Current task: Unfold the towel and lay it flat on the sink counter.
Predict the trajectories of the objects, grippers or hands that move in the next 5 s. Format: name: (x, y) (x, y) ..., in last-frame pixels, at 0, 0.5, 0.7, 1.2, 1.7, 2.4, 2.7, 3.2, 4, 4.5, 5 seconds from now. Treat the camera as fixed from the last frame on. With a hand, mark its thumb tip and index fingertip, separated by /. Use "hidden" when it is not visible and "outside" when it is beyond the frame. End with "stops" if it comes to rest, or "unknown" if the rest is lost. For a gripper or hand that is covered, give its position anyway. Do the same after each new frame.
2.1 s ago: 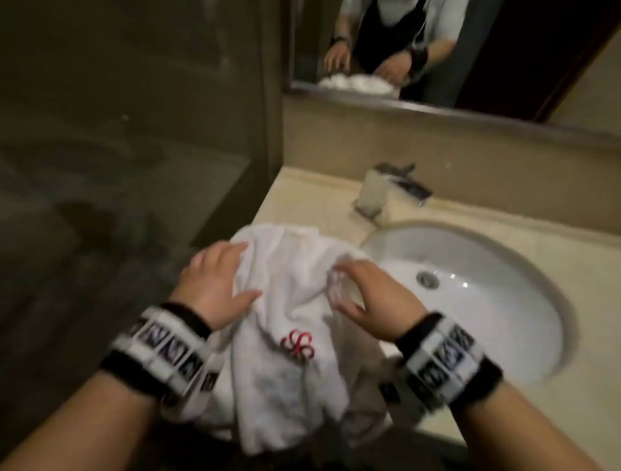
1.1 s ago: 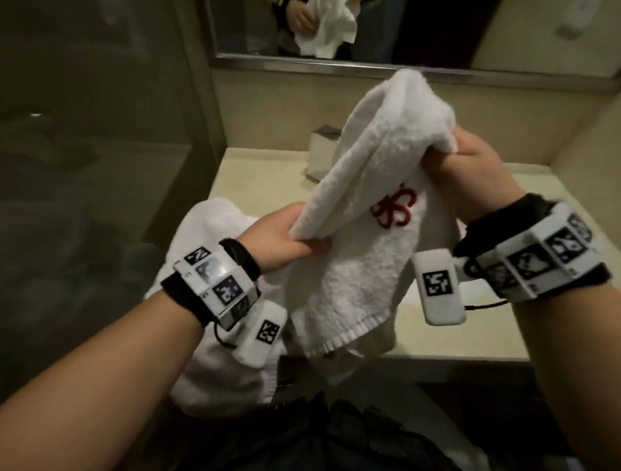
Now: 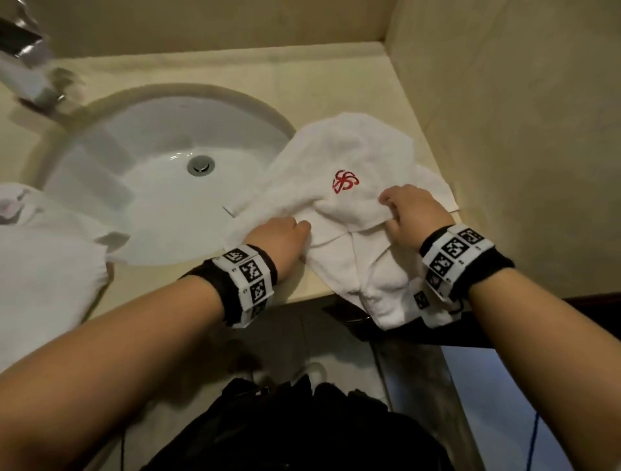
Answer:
white towel with red flower logo: (351, 214) (338, 217) (341, 215) (338, 61) (308, 135) (320, 143) (337, 165) (333, 194) (332, 202) (332, 207) (323, 209)
left hand: (296, 246)/(301, 229) (233, 124)/(238, 124) (244, 119)/(241, 113) outside (193, 60)/(191, 69) (278, 110)/(281, 113) (334, 268)/(341, 256) (291, 248)/(300, 242) (255, 308)/(257, 287) (255, 298)/(251, 292) (236, 310)/(233, 309)
right hand: (389, 217)/(384, 198) (404, 192)/(409, 194) (414, 188)/(410, 194) outside (360, 75)/(364, 65) (370, 115)/(375, 123) (360, 261)/(384, 263) (484, 178)/(483, 171) (452, 229)/(451, 238) (435, 299)/(438, 291) (458, 278)/(454, 258)

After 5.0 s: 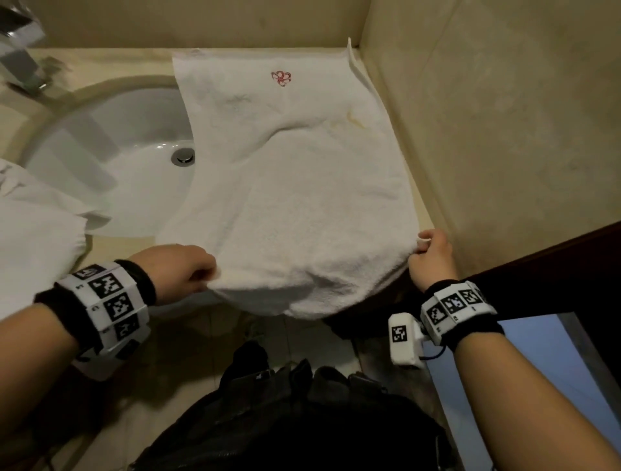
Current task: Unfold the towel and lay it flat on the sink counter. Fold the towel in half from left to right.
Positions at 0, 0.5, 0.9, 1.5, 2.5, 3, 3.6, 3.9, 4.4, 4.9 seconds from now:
white towel with red flower logo: (296, 189) (278, 182) (285, 171) (281, 157) (292, 184) (274, 189) (277, 158) (276, 161) (272, 171) (295, 166)
left hand: (211, 280)/(207, 277) (183, 157)/(181, 154) (194, 107)/(194, 115) (173, 93)/(172, 99) (214, 247)/(220, 238) (187, 262)/(198, 265) (219, 226)/(243, 214) (230, 197)/(242, 203) (214, 215)/(227, 216) (272, 160)/(282, 165)
right hand: (420, 255)/(417, 239) (358, 137)/(353, 139) (353, 97)/(359, 95) (346, 89)/(352, 83) (398, 207)/(400, 206) (264, 261)/(262, 265) (208, 254)/(242, 231) (269, 272)/(274, 250) (300, 319)/(293, 324) (374, 311)/(367, 300)

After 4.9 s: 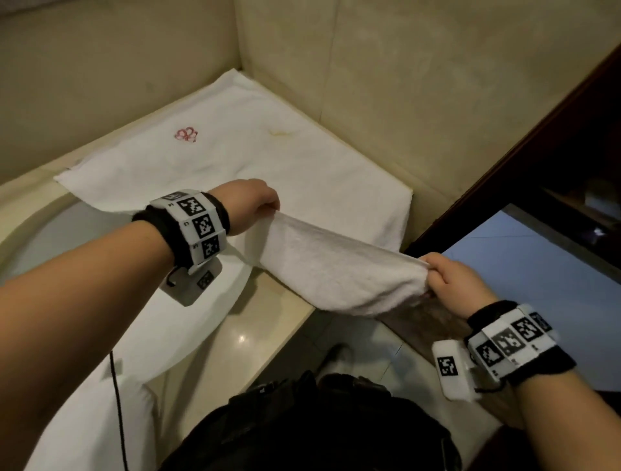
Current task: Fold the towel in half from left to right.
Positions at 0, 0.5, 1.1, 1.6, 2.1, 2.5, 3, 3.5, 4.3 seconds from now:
white towel with red flower logo: (286, 199) (298, 181) (261, 179) (247, 140) (288, 167) (277, 162) stops
left hand: (271, 205)/(277, 205) (308, 162)/(310, 164) (172, 185)/(181, 179) (125, 140)/(143, 138) (175, 117)/(163, 118) (202, 127)/(184, 126) (194, 117)/(183, 121) (171, 106)/(167, 113) (194, 119)/(178, 128)
right hand: (426, 270)/(411, 266) (424, 202)/(423, 199) (299, 171)/(303, 174) (185, 132)/(197, 143) (295, 123)/(304, 126) (269, 99)/(276, 102) (258, 83)/(266, 88) (264, 82)/(267, 90) (273, 112)/(282, 110)

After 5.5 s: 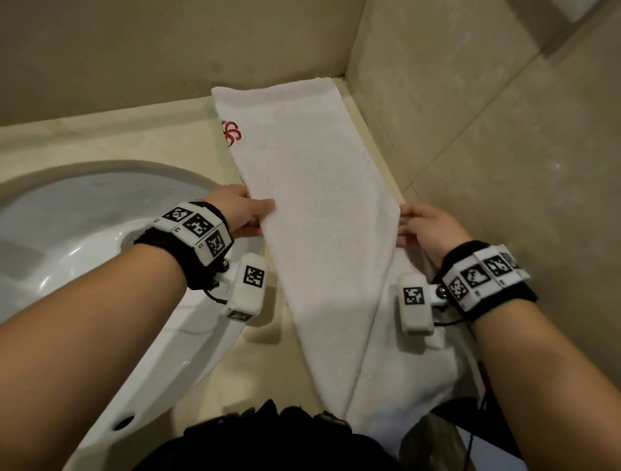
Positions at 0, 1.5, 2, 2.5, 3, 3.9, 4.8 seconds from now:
white towel with red flower logo: (330, 248) (318, 298) (325, 326) (326, 340) (344, 326) (337, 293) (325, 257)
left hand: (275, 204)/(268, 206) (275, 335)/(273, 334) (277, 373)/(270, 376) (280, 394)/(270, 395) (288, 395)/(279, 402) (278, 323)/(277, 347) (249, 178)/(244, 191)
right hand: (403, 224)/(388, 219) (389, 320)/(375, 302) (393, 309)/(407, 328) (413, 348)/(417, 353) (419, 348)/(442, 377) (407, 254)/(409, 256) (359, 192)/(373, 198)

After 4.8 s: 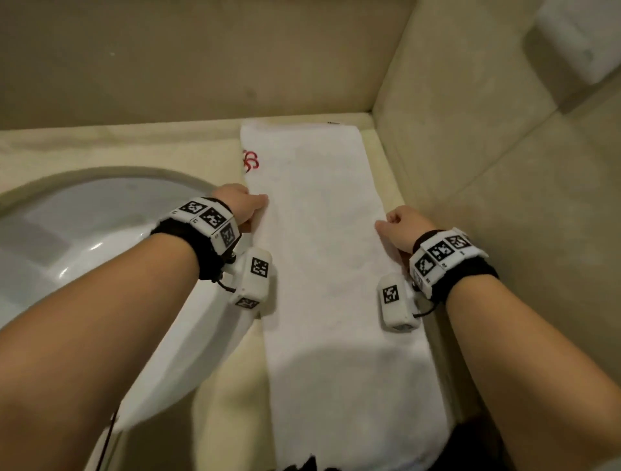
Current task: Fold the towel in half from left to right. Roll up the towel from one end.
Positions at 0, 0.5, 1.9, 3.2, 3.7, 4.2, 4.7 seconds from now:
white towel with red flower logo: (330, 282) (320, 244) (328, 268) (311, 210) (314, 268) (332, 311) (320, 285)
left hand: (267, 196)/(259, 208) (269, 186)/(262, 154) (254, 194)/(256, 185) (235, 128)/(221, 111) (291, 354)/(296, 325) (307, 466)/(316, 418) (269, 418)/(270, 400)
right hand: (372, 222)/(386, 229) (331, 177)/(334, 152) (351, 192)/(360, 161) (353, 107)/(360, 106) (351, 271)/(344, 254) (367, 462)/(342, 417) (397, 385)/(400, 366)

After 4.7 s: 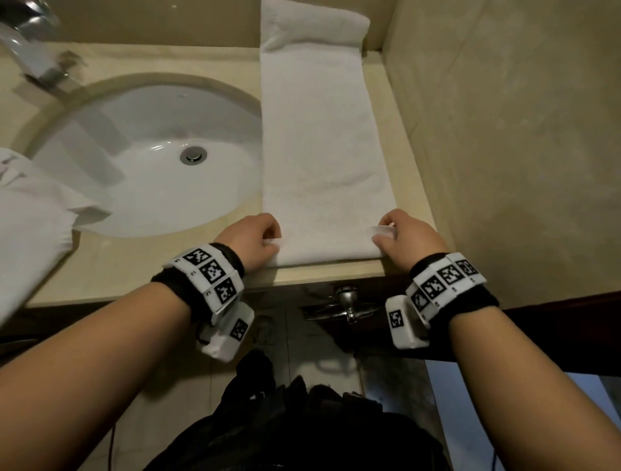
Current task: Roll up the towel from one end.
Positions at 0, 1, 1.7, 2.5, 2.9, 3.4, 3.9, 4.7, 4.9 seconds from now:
white towel with red flower logo: (320, 146) (315, 127) (316, 130) (318, 131) (320, 136) (320, 146) (314, 160) (318, 175) (321, 182)
left hand: (274, 242)/(276, 235) (275, 212)/(283, 203) (272, 196)/(270, 194) (298, 190)/(295, 177) (304, 197)/(300, 188) (315, 197)/(305, 191) (314, 205)/(303, 196) (308, 211)/(304, 188) (309, 215)/(308, 183)
right hand: (376, 236)/(381, 227) (355, 212)/(356, 203) (343, 209)/(343, 193) (348, 200)/(344, 190) (344, 204)/(344, 184) (337, 215)/(342, 188) (331, 209)/(337, 191) (327, 211)/(335, 181) (328, 211)/(335, 194)

